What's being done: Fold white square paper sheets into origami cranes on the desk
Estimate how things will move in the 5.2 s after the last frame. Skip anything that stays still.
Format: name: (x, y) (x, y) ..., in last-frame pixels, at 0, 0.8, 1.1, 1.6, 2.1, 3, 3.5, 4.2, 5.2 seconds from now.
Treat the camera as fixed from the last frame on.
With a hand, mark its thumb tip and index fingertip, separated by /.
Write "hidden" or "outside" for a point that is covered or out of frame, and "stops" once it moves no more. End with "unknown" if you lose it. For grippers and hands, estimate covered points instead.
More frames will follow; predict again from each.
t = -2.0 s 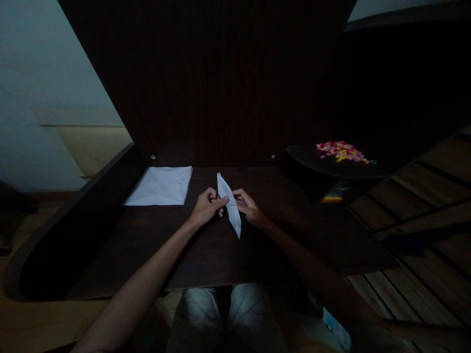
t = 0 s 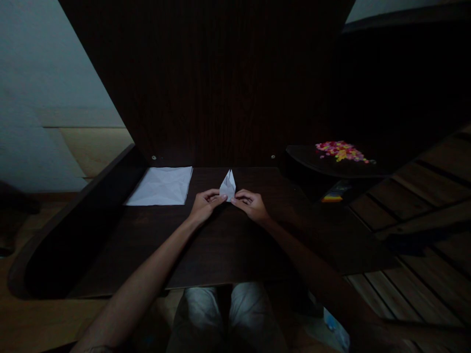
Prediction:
white origami paper crane: (228, 189) (230, 196) (232, 198) (234, 207) (235, 208) (229, 192) (230, 189) (231, 189) (226, 204)
left hand: (228, 197)/(226, 195) (230, 202)/(232, 194) (232, 204)/(233, 194) (234, 210)/(238, 203) (234, 211)/(238, 205) (229, 202)/(221, 188) (227, 198)/(224, 197) (231, 206)/(229, 198) (226, 200)/(228, 199)
right hand: (232, 201)/(233, 200) (232, 199)/(234, 202) (233, 197)/(236, 206) (237, 192)/(237, 205) (239, 192)/(243, 203) (232, 199)/(236, 208) (233, 196)/(235, 201) (231, 200)/(233, 201) (235, 201)/(230, 203)

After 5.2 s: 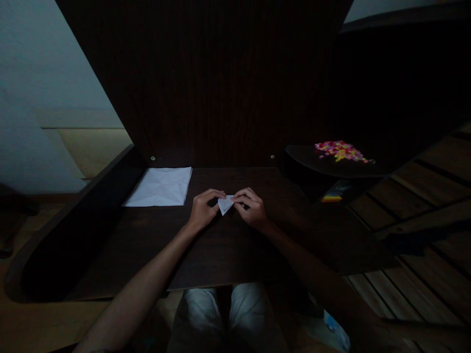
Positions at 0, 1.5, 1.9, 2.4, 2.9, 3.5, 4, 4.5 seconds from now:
white origami paper crane: (225, 204) (232, 209) (233, 217) (229, 204) (231, 199) (230, 197) (229, 189) (229, 188)
left hand: (225, 201)/(227, 200) (235, 212)/(233, 211) (237, 218)/(232, 218) (230, 201)/(228, 205) (231, 201)/(230, 199) (231, 203)/(229, 204) (228, 202)/(224, 181) (228, 200)/(226, 189)
right hand: (234, 202)/(230, 203) (231, 200)/(236, 205) (234, 198)/(239, 205) (229, 204)/(235, 206) (231, 201)/(236, 203) (232, 199)/(235, 204) (233, 199)/(234, 180) (235, 198)/(231, 185)

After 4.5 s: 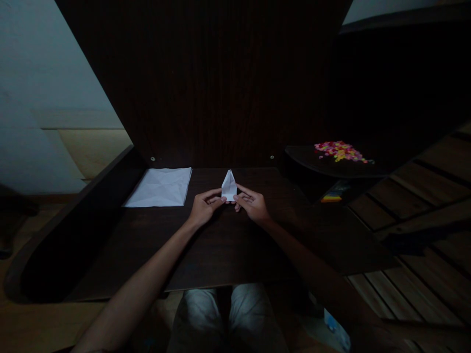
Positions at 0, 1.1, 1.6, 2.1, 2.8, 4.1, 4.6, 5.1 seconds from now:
white origami paper crane: (229, 188) (230, 199) (229, 200) (227, 197) (232, 197) (231, 194) (230, 197) (231, 200)
left hand: (228, 200)/(226, 189) (231, 204)/(221, 194) (230, 204)/(220, 193) (228, 201)/(220, 199) (232, 203)/(232, 201) (227, 198)/(226, 187) (225, 198)/(227, 194) (231, 202)/(222, 190)
right hand: (234, 198)/(231, 186) (232, 202)/(242, 198) (232, 202)/(241, 196) (235, 198)/(235, 195) (233, 200)/(239, 198) (236, 196)/(236, 190) (234, 197)/(235, 197) (232, 203)/(240, 195)

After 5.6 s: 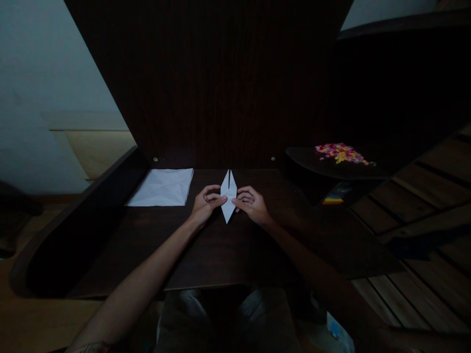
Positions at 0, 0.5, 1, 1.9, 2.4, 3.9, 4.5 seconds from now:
white origami paper crane: (229, 197) (230, 203) (231, 211) (229, 216) (228, 211) (227, 210) (226, 208)
left hand: (228, 199)/(221, 188) (229, 202)/(228, 192) (234, 214)/(237, 207) (236, 220)/(237, 215) (236, 215)/(237, 208) (237, 212)/(235, 209) (234, 208)/(234, 202)
right hand: (232, 201)/(238, 195) (240, 196)/(238, 201) (241, 200)/(239, 194) (239, 205)/(243, 202) (241, 196)/(242, 195) (238, 196)/(242, 205) (252, 184)/(242, 205)

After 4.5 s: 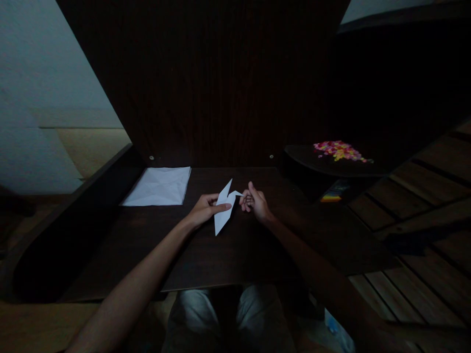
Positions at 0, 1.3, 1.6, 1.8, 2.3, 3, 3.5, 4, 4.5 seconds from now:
white origami paper crane: (224, 207) (226, 196) (232, 202) (232, 204) (232, 203) (233, 208) stops
left hand: (232, 207)/(232, 201) (228, 199)/(225, 190) (232, 207)/(229, 192) (231, 209)/(224, 196) (227, 207)/(228, 205) (231, 209)/(228, 213) (231, 210)/(226, 214) (231, 210)/(224, 213) (231, 209)/(222, 214)
right hand: (250, 182)/(241, 204) (242, 192)/(239, 206) (234, 196)/(234, 201) (230, 202)/(233, 203) (233, 199)/(236, 200) (235, 203)/(237, 203) (235, 204)/(237, 205) (232, 205)/(236, 204) (231, 205)/(235, 204)

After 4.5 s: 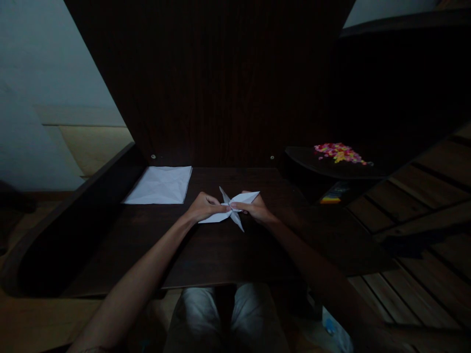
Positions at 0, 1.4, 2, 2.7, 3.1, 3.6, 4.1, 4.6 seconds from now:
white origami paper crane: (231, 208) (230, 207) (230, 207) (230, 206) (228, 202) (227, 195) (226, 195) (221, 195)
left hand: (231, 209)/(222, 213) (230, 212)/(223, 211) (228, 203)/(224, 211) (229, 208)/(222, 212) (228, 200)/(223, 208) (223, 201)/(217, 194) (224, 202)/(223, 186) (219, 202)/(217, 192)
right hand: (231, 205)/(236, 204) (230, 203)/(235, 204) (232, 200)/(236, 203) (229, 204)/(235, 204) (233, 195)/(235, 200) (241, 187)/(239, 192) (230, 207)/(232, 197) (231, 203)/(230, 199)

